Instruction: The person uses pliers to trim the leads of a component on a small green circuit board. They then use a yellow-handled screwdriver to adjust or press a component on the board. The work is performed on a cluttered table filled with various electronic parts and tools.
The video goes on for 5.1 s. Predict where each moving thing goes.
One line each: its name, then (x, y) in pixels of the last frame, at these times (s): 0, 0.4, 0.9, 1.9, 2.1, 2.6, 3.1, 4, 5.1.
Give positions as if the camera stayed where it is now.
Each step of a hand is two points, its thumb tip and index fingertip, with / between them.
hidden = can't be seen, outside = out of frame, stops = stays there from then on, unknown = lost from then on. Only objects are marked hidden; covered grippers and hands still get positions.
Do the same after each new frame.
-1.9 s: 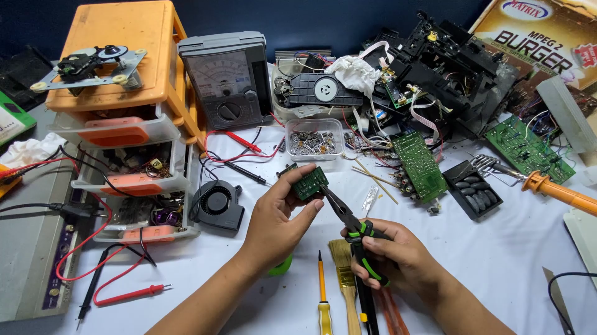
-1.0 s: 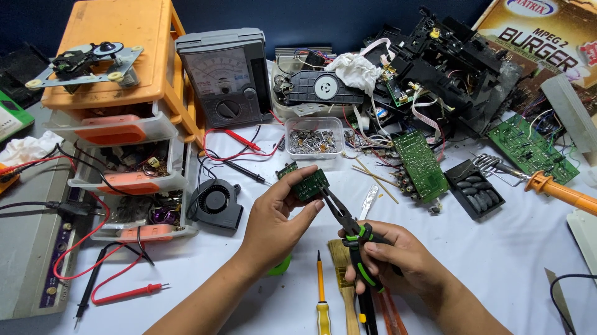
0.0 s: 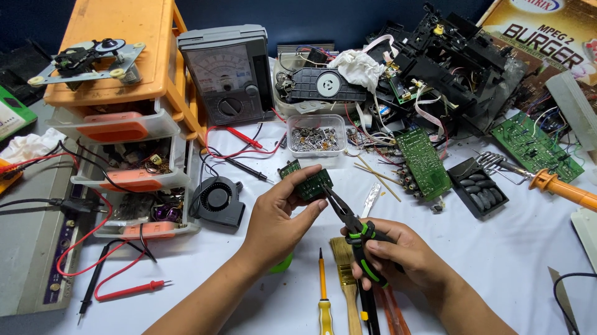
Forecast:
left hand: (324, 204)/(321, 169) (325, 204)/(322, 171) (316, 194)/(315, 165) (312, 198)/(327, 177) (313, 197)/(326, 176) (315, 199)/(323, 175) (312, 196)/(320, 172) (314, 197)/(324, 176) (313, 200)/(326, 181)
right hand: (366, 245)/(344, 234) (369, 245)/(346, 235) (369, 247)/(345, 232) (363, 245)/(339, 233) (359, 243)/(339, 237) (353, 247)/(337, 240) (359, 249)/(339, 229) (361, 251)/(340, 234) (368, 251)/(343, 241)

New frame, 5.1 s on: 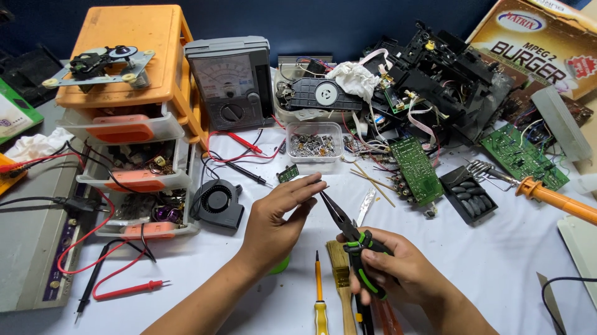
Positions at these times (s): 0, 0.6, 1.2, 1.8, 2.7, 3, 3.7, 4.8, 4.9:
green and black needle-nose pliers: (355, 239) (355, 239) (353, 237) (359, 232) (458, 275) (458, 286) (451, 285) (454, 275) (454, 275)
small green circuit board with black jacks: (314, 191) (315, 190) (311, 184) (312, 183) (307, 182) (307, 180) (320, 175) (340, 198) (340, 198)
left hand: (312, 202)/(325, 184) (314, 203)/(325, 182) (314, 197)/(312, 173) (309, 195)/(311, 169) (302, 191)/(304, 165) (303, 191)/(305, 166) (326, 197)/(323, 158) (342, 209)/(343, 175) (342, 208)/(342, 174)
right hand: (364, 252)/(340, 243) (364, 252)/(340, 234) (363, 253)/(338, 231) (364, 244)/(345, 224) (453, 290)/(458, 253) (449, 298)/(461, 269) (424, 267)/(424, 245) (350, 218)/(345, 187) (349, 218)/(346, 189)

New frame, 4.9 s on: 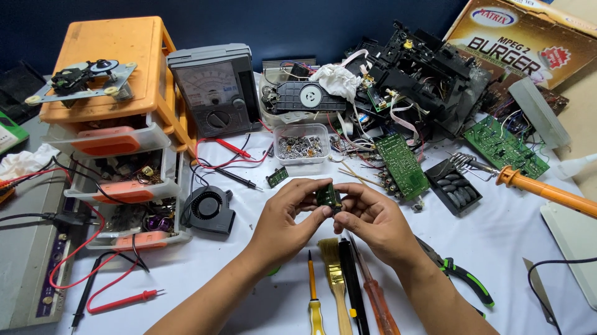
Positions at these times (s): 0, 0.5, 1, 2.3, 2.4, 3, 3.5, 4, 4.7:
left hand: (329, 208)/(328, 174) (328, 208)/(327, 176) (336, 224)/(329, 170) (334, 220)/(323, 177) (333, 220)/(322, 179) (332, 217)/(320, 175) stops
right hand: (338, 216)/(334, 188) (339, 219)/(334, 190) (358, 205)/(336, 189) (344, 207)/(342, 195) (345, 207)/(343, 195) (342, 205)/(341, 194) (342, 206)/(341, 192) (339, 207)/(337, 195) (339, 212)/(338, 200)

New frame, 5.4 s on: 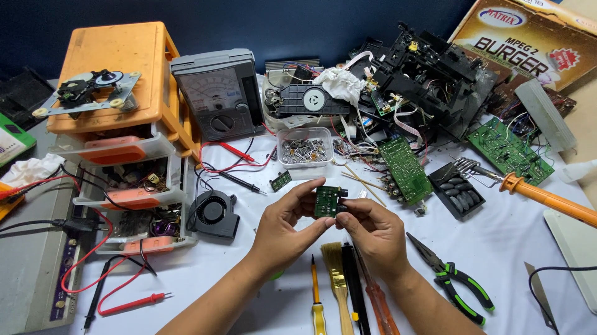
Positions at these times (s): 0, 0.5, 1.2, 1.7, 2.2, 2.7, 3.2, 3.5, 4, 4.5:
left hand: (331, 221)/(325, 180) (334, 221)/(325, 180) (338, 227)/(335, 183) (334, 218)/(325, 182) (328, 216)/(327, 184) (324, 214)/(329, 184) (328, 216)/(330, 183) (329, 220)/(333, 190) (333, 226)/(335, 194) (329, 226)/(332, 203)
right hand: (342, 219)/(343, 207) (343, 219)/(342, 205) (357, 204)/(348, 189) (343, 215)/(342, 197) (335, 221)/(340, 202) (333, 219)/(336, 205) (335, 220)/(339, 208) (335, 228)/(341, 213) (336, 225)/(340, 200) (336, 227)/(341, 214)

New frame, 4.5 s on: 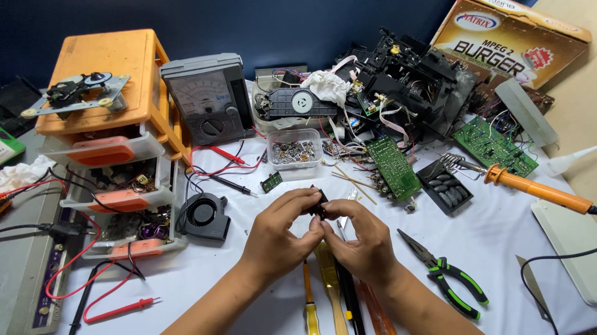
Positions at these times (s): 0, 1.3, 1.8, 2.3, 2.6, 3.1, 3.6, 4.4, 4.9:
small green circuit board with black jacks: (317, 203) (316, 205) (331, 191) (335, 191) (333, 193) (318, 202) (302, 217) (298, 223) (298, 226)
left hand: (316, 220)/(318, 196) (310, 217)/(316, 207) (295, 198)/(301, 182) (290, 240)/(289, 245) (283, 154)/(290, 148) (291, 197)/(292, 156) (307, 241)/(303, 196) (305, 246)/(300, 202) (305, 250)/(300, 210)
right hand: (324, 221)/(328, 207) (321, 225)/(324, 213) (342, 200)/(349, 190) (346, 199)/(361, 185) (346, 202)/(361, 187) (333, 208)/(340, 189) (323, 220)/(318, 205) (317, 225)/(311, 210) (316, 226)/(311, 213)

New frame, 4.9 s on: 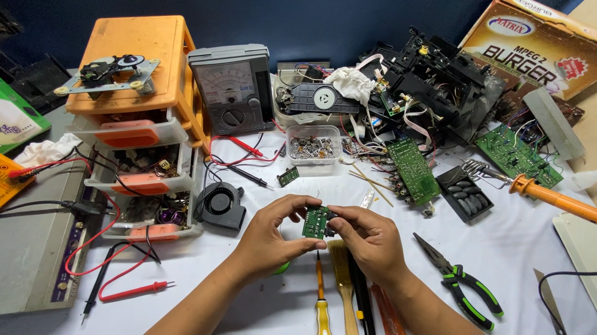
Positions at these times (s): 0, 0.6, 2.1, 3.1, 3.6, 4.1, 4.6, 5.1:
green and black needle-nose pliers: (451, 274) (451, 274) (416, 227) (367, 211) (362, 215) (363, 216) (370, 223) (375, 230)
small green circuit board with black jacks: (317, 221) (318, 223) (315, 227) (302, 214) (303, 218) (306, 221) (306, 228) (310, 235)
left hand: (324, 246)/(320, 205) (324, 245)/(321, 200) (323, 242)/(323, 209) (315, 236)/(309, 195) (314, 239)/(309, 197) (315, 240)/(313, 198) (316, 245)/(315, 207) (319, 254)/(321, 214)
right hand: (334, 223)/(329, 210) (335, 225)/(331, 209) (414, 248)/(406, 221) (377, 216)/(365, 201) (373, 217)/(359, 206) (374, 217)/(360, 207) (384, 220)/(377, 198) (394, 218)/(386, 216)

